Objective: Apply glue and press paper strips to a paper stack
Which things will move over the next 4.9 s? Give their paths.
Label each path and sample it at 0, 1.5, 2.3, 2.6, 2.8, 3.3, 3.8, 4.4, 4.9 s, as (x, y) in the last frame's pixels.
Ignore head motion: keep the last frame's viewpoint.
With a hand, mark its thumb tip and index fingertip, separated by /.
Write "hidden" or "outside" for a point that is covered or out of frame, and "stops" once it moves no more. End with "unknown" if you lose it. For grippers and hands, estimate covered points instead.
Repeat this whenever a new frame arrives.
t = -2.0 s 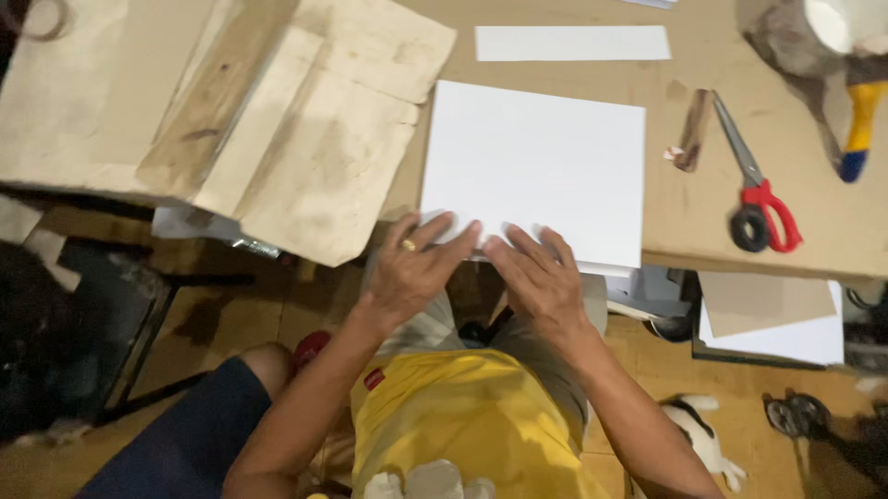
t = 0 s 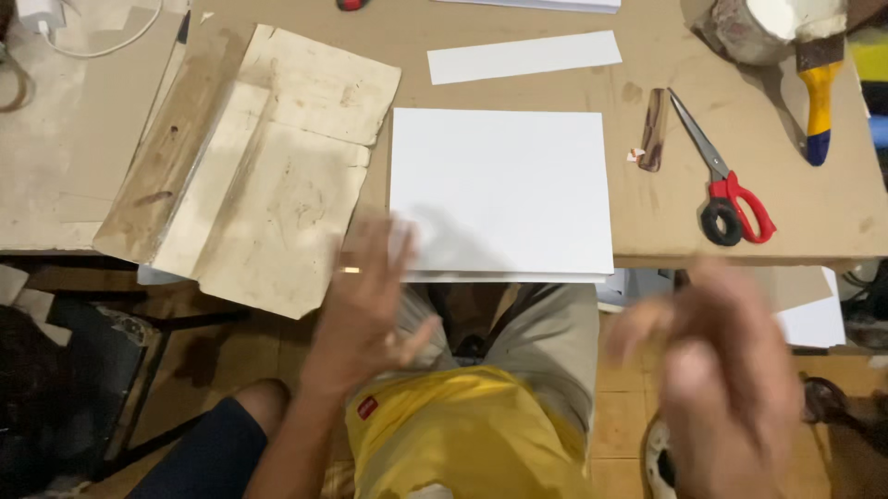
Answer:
white paper stack: (499, 194) outside (517, 170) (517, 170) (517, 170) (515, 163) stops
left hand: (435, 318)/(410, 221) (849, 191)/outside (410, 181)/(385, 120) (407, 269)/(426, 217) (420, 256)/(424, 216) (420, 231)/(408, 201) (480, 278)/(489, 245) (498, 260)/(517, 231) (501, 284)/(505, 236)
right hand: (672, 345)/(672, 268) (687, 304)/(685, 306) (665, 146)/(704, 108) (642, 267)/(656, 219) (620, 257)/(655, 213) (615, 228)/(636, 205) (614, 224)/(642, 202) (664, 216)/(667, 212) (562, 272)/(578, 238)

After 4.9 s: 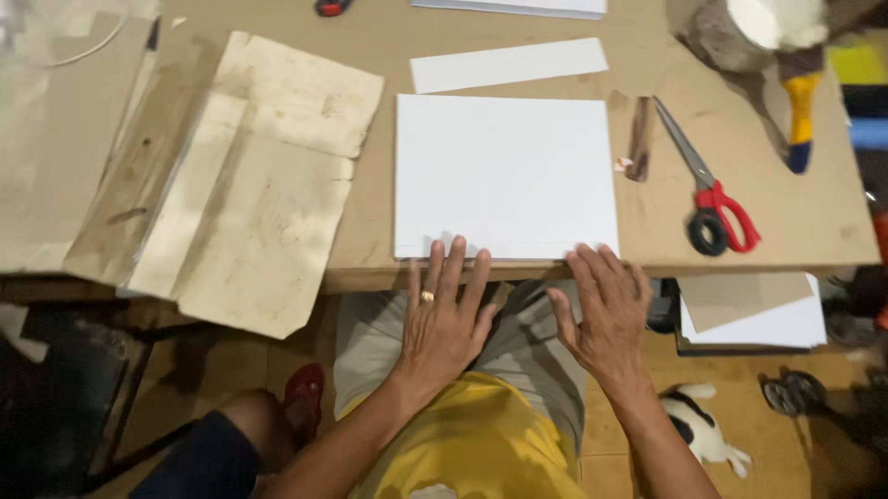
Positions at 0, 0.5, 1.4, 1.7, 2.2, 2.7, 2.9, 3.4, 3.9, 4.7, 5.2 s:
white paper stack: (504, 177) (504, 177) (504, 177) (504, 177) (504, 177) (504, 177) (504, 177) (504, 177) (504, 177) (508, 177) (512, 207)
left hand: (490, 298)/(494, 253) (458, 285)/(459, 248) (452, 299)/(455, 257) (438, 288)/(437, 246) (447, 280)/(463, 242) (456, 289)/(451, 229) (454, 290)/(442, 233) (440, 288)/(423, 226) (401, 269)/(393, 209) (417, 260)/(414, 225) (407, 284)/(407, 249)
right hand: (551, 288)/(567, 254) (549, 280)/(568, 247) (503, 285)/(522, 246) (501, 284)/(522, 246) (498, 284)/(523, 247) (498, 284)/(527, 238) (466, 293)/(486, 243) (559, 268)/(577, 231) (417, 260)/(422, 244) (602, 259)/(606, 219) (612, 255)/(631, 232)

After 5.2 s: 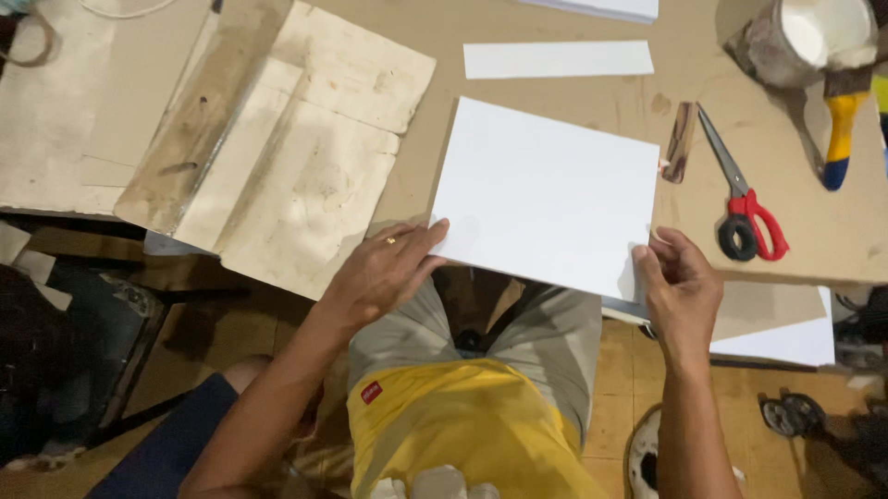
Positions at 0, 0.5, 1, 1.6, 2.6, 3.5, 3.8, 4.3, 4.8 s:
white paper stack: (545, 198) (546, 198) (549, 197) (549, 200) (548, 204) (568, 218) (614, 116) outside outside
white paper stack: (597, 7) (597, 7) (597, 7) (597, 7) (597, 7) outside outside (518, 191) (518, 191)
left hand: (442, 261)/(446, 227) (445, 264)/(449, 231) (460, 270)/(462, 213) (458, 268)/(466, 225) (491, 19)/outside outside outside (428, 236)/(405, 205) (421, 219)/(398, 198)
right hand: (641, 250)/(661, 230) (534, 284)/(537, 259) (622, 306)/(632, 282) (621, 304)/(632, 284) (638, 262)/(659, 233) (654, 239)/(708, 189) unknown

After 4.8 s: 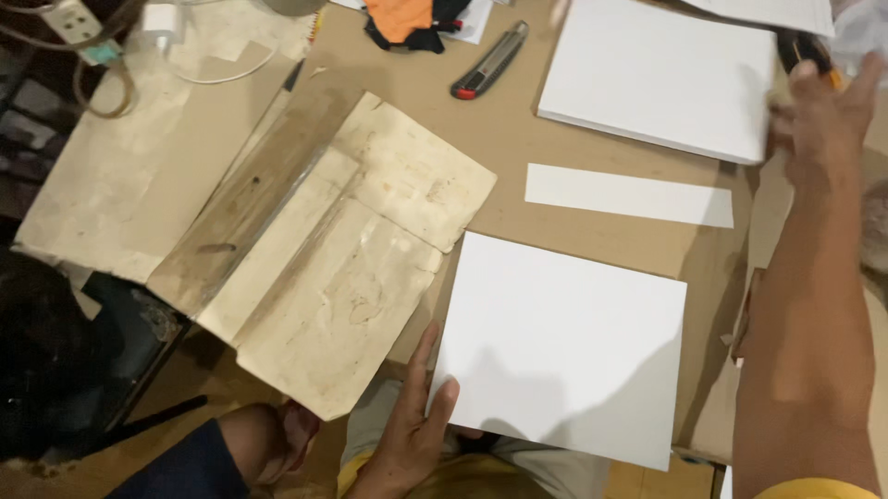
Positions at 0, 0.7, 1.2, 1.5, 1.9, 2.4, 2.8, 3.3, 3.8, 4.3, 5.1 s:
white paper stack: (659, 72) (659, 72) (658, 80) (663, 70) (657, 123) stops
white paper stack: (562, 347) (576, 335) stops
left hand: (450, 380)/(431, 326) (513, 217)/(506, 172) (571, 101)/(560, 66) (585, 115)/(566, 77) (547, 111)/(570, 90) (535, 113)/(558, 108) (553, 196)/(579, 144) (510, 411)/(543, 394) (497, 410)/(545, 393) stops
right hand: (807, 80)/(856, 58) (764, 132)/(776, 111) (764, 138)/(780, 114) (764, 136)/(779, 111) (599, 134)/(606, 101) (739, 168)/(739, 140) (760, 371)/(762, 352) outside/(875, 433) outside outside outside

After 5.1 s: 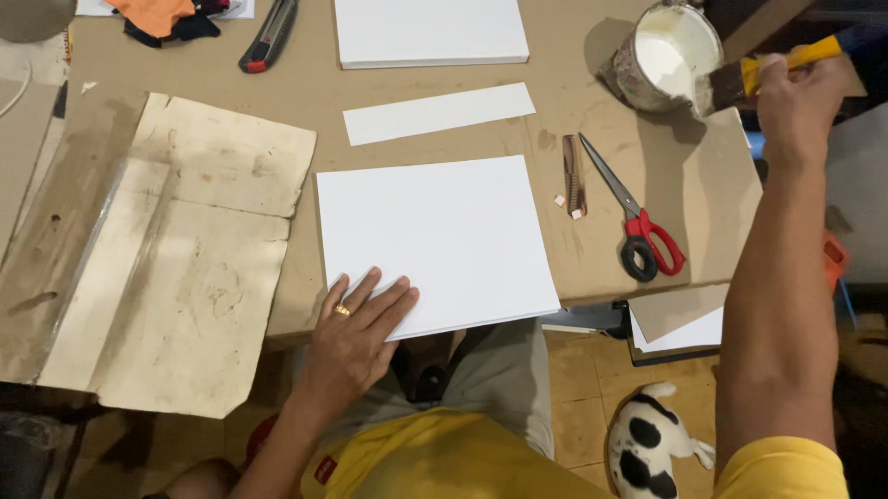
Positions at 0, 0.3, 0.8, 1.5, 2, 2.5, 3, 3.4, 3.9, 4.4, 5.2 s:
white paper stack: (436, 247) (436, 245) (443, 259) (442, 245) (439, 249) (440, 251) (438, 252) (437, 254) (444, 244) (449, 252) (455, 254)
yellow and blue handled glue brush: (770, 69) (784, 134) (646, 403) (514, 393) (611, 369) (546, 384) (617, 377) (640, 375) (664, 386) (442, 471) (579, 420)
left hand: (388, 335)/(416, 295) (368, 340)/(391, 300) (346, 351)/(382, 334) (365, 344)/(376, 327) (355, 347)/(376, 327) (364, 355)/(386, 332) (341, 355)/(376, 329) (346, 358)/(379, 332) (374, 353)/(389, 332) (390, 372)/(401, 340) (380, 350)/(403, 348)
right hand: (782, 53)/(785, 62) (796, 123)/(785, 125) (632, 402)/(666, 355) (512, 388)/(512, 375) (601, 360)/(607, 350) (537, 378)/(537, 372) (604, 366)/(608, 354) (621, 363)/(625, 349) (648, 366)/(653, 354) (450, 463)/(443, 448) (573, 409)/(612, 382)

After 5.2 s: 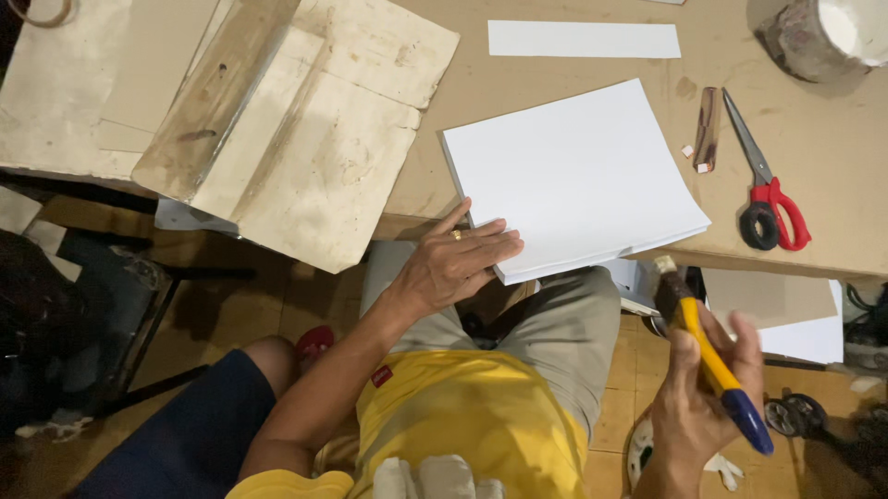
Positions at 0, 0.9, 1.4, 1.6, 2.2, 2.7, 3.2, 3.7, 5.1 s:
yellow and blue handled glue brush: (699, 337) (534, 367) (630, 343) (557, 340) (504, 375) (688, 339) (788, 301) outside (831, 256)
left hand: (487, 251)/(517, 248) (482, 256)/(515, 247) (485, 255)/(523, 238) (488, 263)/(519, 241) (500, 265)/(518, 245) (463, 253)/(497, 229) (465, 252)/(488, 234) (465, 233)/(495, 225) (455, 229)/(486, 201)
right hand: (685, 333)/(735, 314) (520, 371)/(527, 364) (608, 353)/(635, 338) (538, 410)/(545, 343) (501, 389)/(494, 372) (671, 342)/(693, 332) (776, 287)/(796, 291) outside (822, 250)/(847, 257)

